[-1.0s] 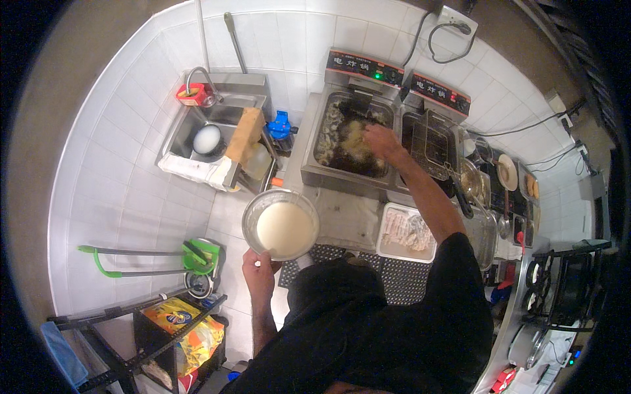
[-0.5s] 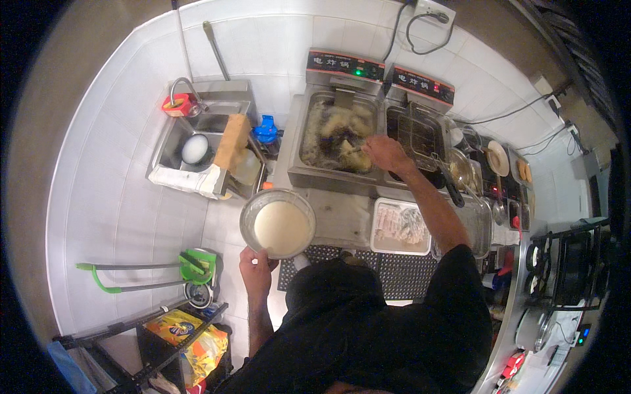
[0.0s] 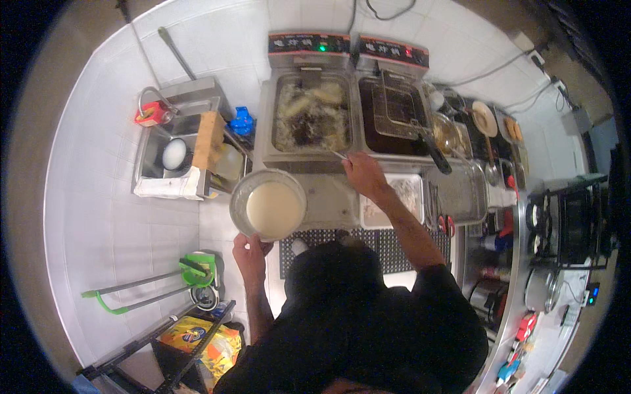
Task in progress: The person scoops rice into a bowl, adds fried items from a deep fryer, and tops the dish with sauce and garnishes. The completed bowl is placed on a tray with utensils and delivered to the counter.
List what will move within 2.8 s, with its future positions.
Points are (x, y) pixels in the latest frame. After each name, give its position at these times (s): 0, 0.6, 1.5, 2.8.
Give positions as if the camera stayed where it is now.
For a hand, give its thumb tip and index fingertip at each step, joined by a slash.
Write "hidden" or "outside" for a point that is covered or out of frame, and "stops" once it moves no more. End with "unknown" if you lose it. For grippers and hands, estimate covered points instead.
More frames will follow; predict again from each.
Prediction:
metal bowl of batter: (268, 205) (266, 203) (280, 180) (270, 159)
metal tongs: (338, 155) (397, 184) (358, 155) (338, 103)
pale raw food strip: hidden hidden (330, 151) (314, 103)
left hand: (255, 234)/(257, 238) (252, 231)/(255, 229) (263, 208)/(265, 210) (252, 191)/(256, 198)
right hand: (344, 163)/(352, 159) (395, 192)/(397, 186) (378, 159)/(377, 152) (348, 104)/(350, 102)

